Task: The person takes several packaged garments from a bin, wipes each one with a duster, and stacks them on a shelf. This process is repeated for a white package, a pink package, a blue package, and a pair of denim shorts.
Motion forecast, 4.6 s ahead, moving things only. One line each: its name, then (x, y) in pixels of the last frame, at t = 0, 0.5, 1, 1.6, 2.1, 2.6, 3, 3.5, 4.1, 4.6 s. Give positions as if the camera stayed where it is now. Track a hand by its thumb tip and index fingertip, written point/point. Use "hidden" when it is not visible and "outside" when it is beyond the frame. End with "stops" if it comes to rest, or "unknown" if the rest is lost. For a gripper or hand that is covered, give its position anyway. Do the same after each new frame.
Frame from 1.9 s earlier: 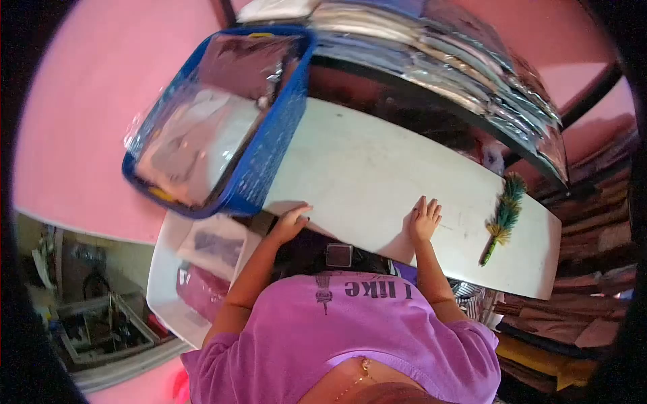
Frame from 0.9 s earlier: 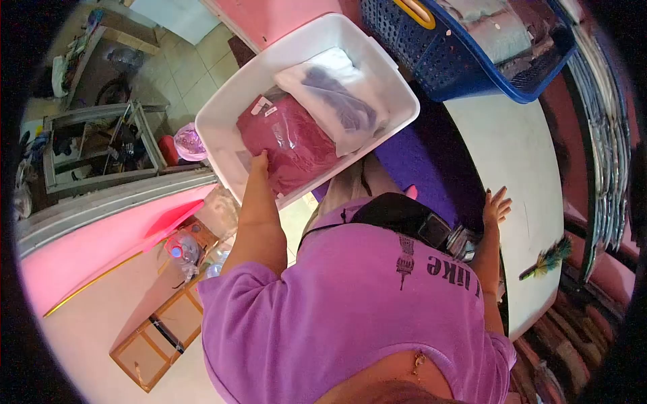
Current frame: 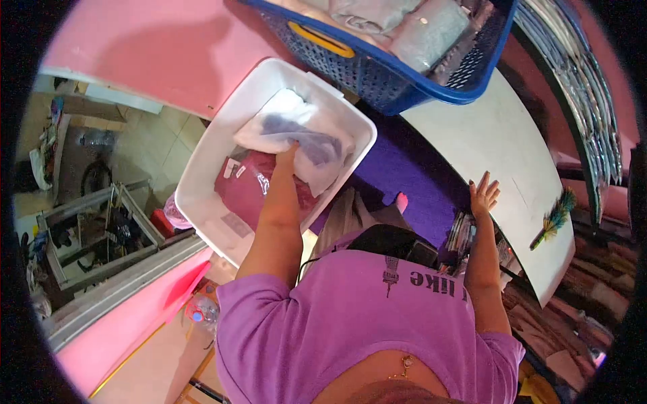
white packaged garment with blue print: (299, 139) (278, 140) (613, 206) (511, 154) (532, 164) (537, 164) (536, 163) (541, 167) stops
green and yellow feather duster: (554, 218) (554, 218) (554, 218) (554, 218) (554, 218) (553, 218) (540, 180) (499, 163) (493, 162) (509, 146)
left hand: (293, 142)/(291, 143) (246, 149)/(248, 142) (575, 271)/(561, 160) (491, 177)/(482, 177) (475, 150)/(467, 149) (496, 143)/(496, 126) (476, 149)/(469, 152) (451, 126)/(448, 121) (457, 134)/(460, 116) (457, 135)/(460, 115)

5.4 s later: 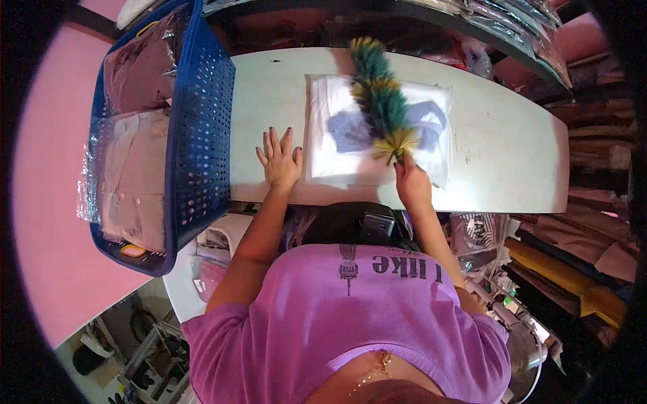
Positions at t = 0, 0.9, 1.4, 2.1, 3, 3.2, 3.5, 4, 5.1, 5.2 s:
white packaged garment with blue print: (366, 131) (380, 131) (388, 128) (383, 129) (397, 128) (381, 125) (382, 125) (440, 99) (375, 138) (374, 138)
green and yellow feather duster: (383, 106) (410, 136) (483, 146) (460, 122) (500, 121) (503, 121) (505, 121) (503, 120) (479, 130) (480, 134)
left hand: (296, 150)/(288, 129) (345, 139)/(347, 115) (420, 133)/(421, 109) (336, 160)/(319, 141) (463, 128)/(449, 101) (442, 133)/(443, 108) (440, 126)/(440, 117) (421, 66)/(425, 18) (366, 149)/(361, 122) (343, 143)/(338, 118)
right hand: (399, 165)/(404, 153) (443, 203)/(449, 187) (477, 202)/(483, 193) (449, 183)/(452, 182) (499, 171)/(509, 159) (499, 170)/(509, 160) (500, 170)/(510, 161) (499, 170)/(508, 160) (474, 186)/(473, 181) (472, 190)/(471, 185)

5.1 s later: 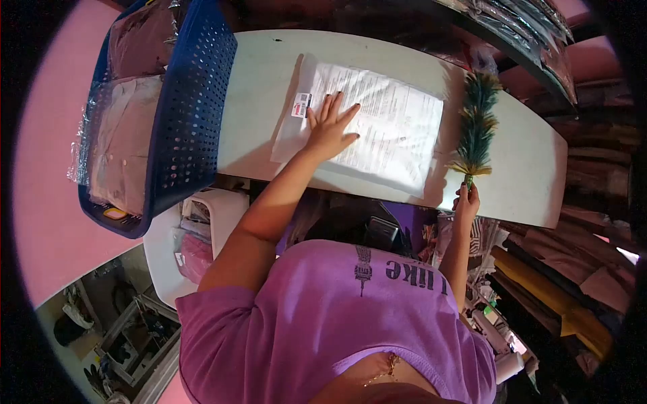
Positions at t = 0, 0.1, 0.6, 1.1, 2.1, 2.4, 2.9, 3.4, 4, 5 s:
white packaged garment with blue print: (366, 123) (364, 124) (352, 117) (361, 123) (355, 125) (398, 116) (430, 120) stops
green and yellow feather duster: (475, 129) (476, 135) (419, 108) (329, 154) (429, 114) (439, 97) (393, 112) (410, 108) (470, 134) (418, 116)
left hand: (355, 134)/(354, 106) (333, 125)/(330, 100) (329, 149)/(335, 120) (276, 150)/(271, 135) (319, 147)/(315, 118) (369, 155)/(373, 126) (302, 136)/(301, 115) unknown
right hand: (463, 185)/(463, 181) (461, 189)/(461, 184) (428, 193)/(434, 178) (382, 219)/(383, 201) (434, 197)/(443, 178) (433, 192)/(446, 171) (404, 192)/(410, 171) (423, 181)/(429, 162) (456, 188)/(466, 174) (431, 192)/(438, 173)

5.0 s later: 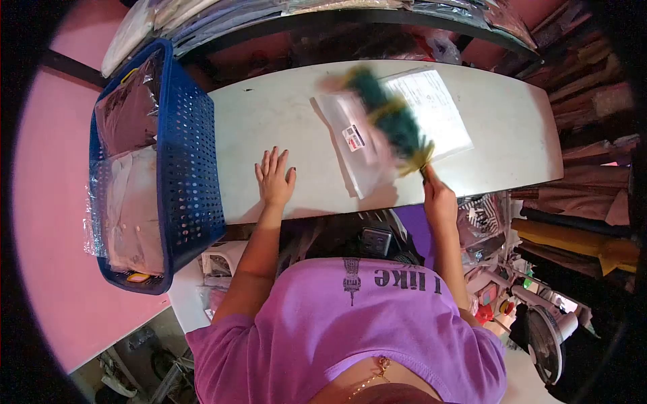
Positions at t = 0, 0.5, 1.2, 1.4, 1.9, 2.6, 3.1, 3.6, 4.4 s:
white packaged garment with blue print: (409, 116) (409, 116) (448, 86) (459, 107) (415, 126) (415, 126) (415, 126) (415, 126) (420, 120)
green and yellow feather duster: (390, 119) (434, 106) (534, 125) (560, 126) (422, 126) (392, 128) (370, 135) (459, 123) (507, 139)
left hand: (292, 170)/(285, 152) (322, 149)/(312, 135) (435, 88)/(428, 77) (420, 128)/(428, 125) (292, 159)/(285, 145) (283, 160)/(272, 146) (282, 158)/(273, 146) (282, 159)/(272, 146) (359, 162)/(361, 163)
right hand: (425, 186)/(425, 165) (447, 168)/(450, 152) (522, 189)/(529, 178) (537, 191)/(545, 182) (442, 193)/(444, 176) (407, 205)/(411, 183) (394, 199)/(394, 179) (462, 175)/(468, 162) (458, 122)/(463, 110)

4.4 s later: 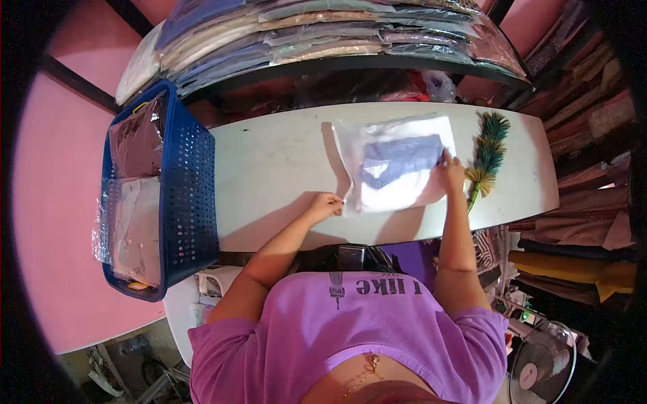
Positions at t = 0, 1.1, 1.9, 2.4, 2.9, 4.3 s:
white packaged garment with blue print: (396, 164) (394, 57) (408, 9) (365, 31) (357, 173) (356, 171)
left hand: (341, 203)/(343, 203) (327, 22)/(317, 11) unknown
right hand: (442, 162)/(447, 149) (467, 52)/(462, 50) unknown

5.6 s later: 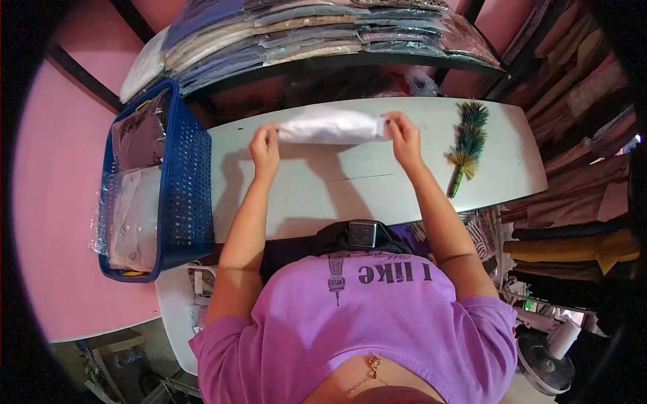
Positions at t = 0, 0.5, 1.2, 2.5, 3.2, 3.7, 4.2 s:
white packaged garment with blue print: (332, 127) (337, 183) (334, 180) hidden (142, 54) (147, 52) (163, 49)
left hand: (275, 131)/(276, 127) (283, 137)/(282, 144) (300, 153)/(291, 142) unknown
right hand: (389, 122)/(384, 119) (370, 127)/(370, 124) (354, 139)/(356, 128) unknown

